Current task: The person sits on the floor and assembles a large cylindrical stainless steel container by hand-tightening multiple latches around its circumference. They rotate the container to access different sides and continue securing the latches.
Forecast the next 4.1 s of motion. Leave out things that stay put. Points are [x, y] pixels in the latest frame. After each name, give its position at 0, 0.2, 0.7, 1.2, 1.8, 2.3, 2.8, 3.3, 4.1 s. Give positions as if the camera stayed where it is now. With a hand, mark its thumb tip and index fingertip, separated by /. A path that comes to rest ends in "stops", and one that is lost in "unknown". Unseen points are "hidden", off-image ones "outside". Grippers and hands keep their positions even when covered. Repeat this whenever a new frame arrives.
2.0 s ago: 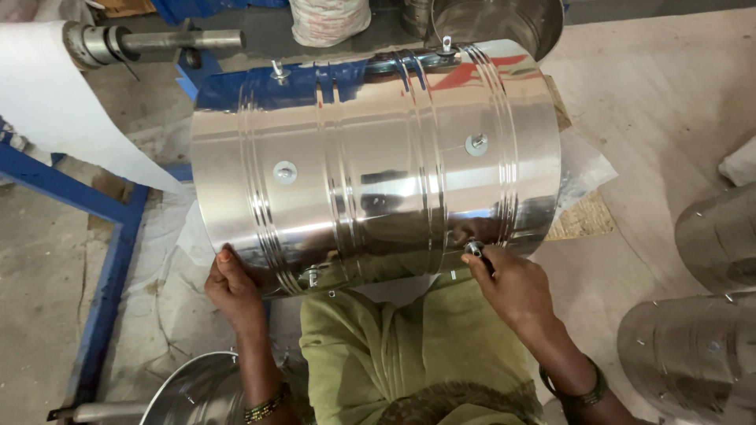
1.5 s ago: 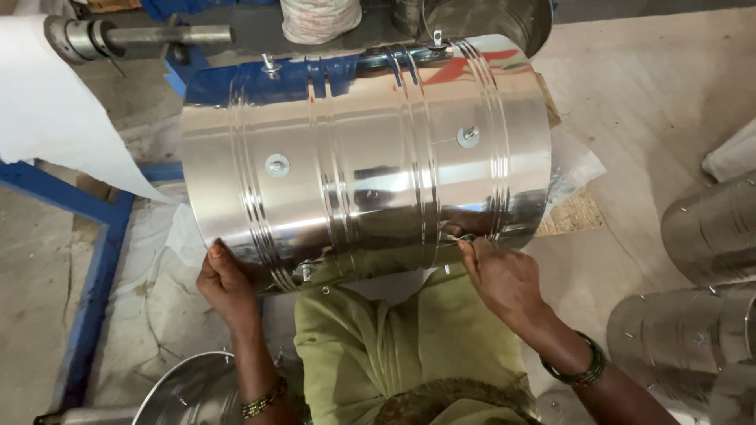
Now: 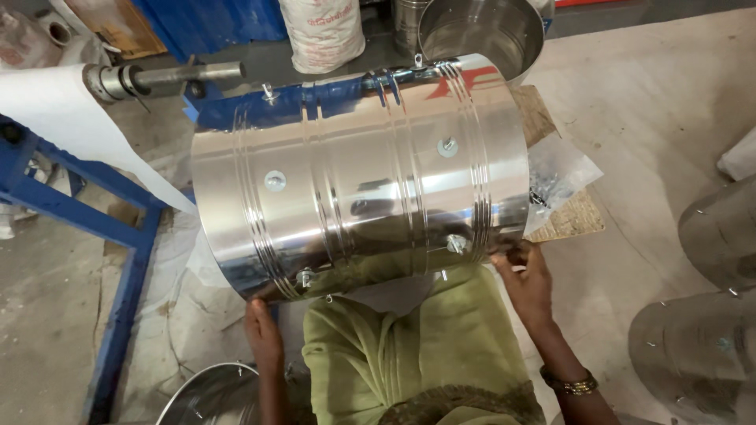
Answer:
large ribbed stainless steel drum with latches: [360, 179] [363, 178] [357, 184] [354, 183] [355, 183] [354, 182] [355, 184] [353, 187] [356, 194]
small metal wrench: [515, 264] [510, 267] [518, 237] [528, 200] [463, 250] [460, 256] [460, 250] [457, 246] [506, 260]
left hand: [254, 300]/[270, 293] [264, 301]/[276, 290] [225, 282]/[242, 295] [215, 261]/[229, 259] [216, 253]/[234, 256] [216, 254]/[235, 262] [214, 255]/[234, 260] [214, 250]/[234, 256] [255, 311]/[268, 305]
right hand: [495, 256]/[511, 246] [488, 259]/[501, 243] [503, 229]/[505, 225] [506, 210]/[521, 198] [463, 270]/[458, 249] [456, 263]/[474, 268] [456, 256]/[463, 273] [455, 247]/[460, 271] [491, 256]/[494, 240]

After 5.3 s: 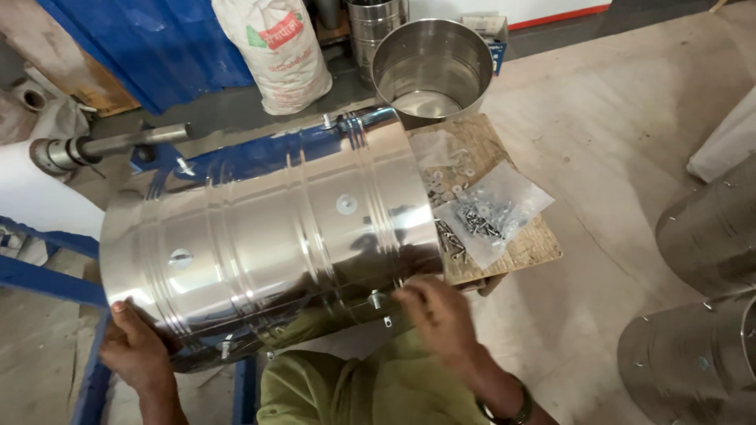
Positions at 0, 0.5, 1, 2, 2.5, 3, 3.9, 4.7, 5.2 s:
large ribbed stainless steel drum with latches: [274, 242] [271, 239] [271, 235] [271, 232] [269, 240] [276, 225] [278, 223] [283, 223] [295, 216]
small metal wrench: hidden [370, 298] [375, 290] [441, 295] [450, 294] [428, 290] [390, 282] [393, 281] hidden
left hand: [119, 304]/[145, 314] [113, 307]/[145, 314] [118, 304]/[148, 310] [174, 352]/[180, 346] [137, 347]/[163, 353] [146, 317]/[176, 322] [151, 328]/[186, 332] [156, 333]/[188, 339] [213, 350]/[220, 338]
right hand: [399, 290]/[407, 283] [361, 308]/[384, 315] [371, 295]/[382, 313] [424, 293]/[429, 274] [428, 287]/[432, 279] [423, 245]/[431, 239] [385, 291]/[401, 287] [394, 297]/[406, 295] [430, 280]/[438, 260]

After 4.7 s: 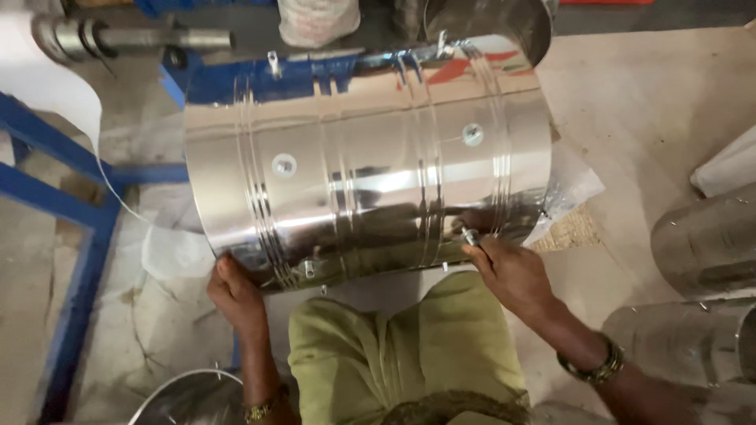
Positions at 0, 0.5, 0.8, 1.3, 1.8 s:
large ribbed stainless steel drum with latches: [369, 163] [365, 160] [374, 166] [382, 177] [375, 158]
left hand: [222, 260]/[248, 270] [260, 286]/[264, 275] [259, 278]/[265, 269] [225, 259]/[238, 258] [218, 257]/[242, 274]
right hand: [473, 257]/[484, 256] [499, 246]/[506, 227] [499, 240]/[501, 230] [531, 214]/[524, 217] [522, 240]/[531, 226]

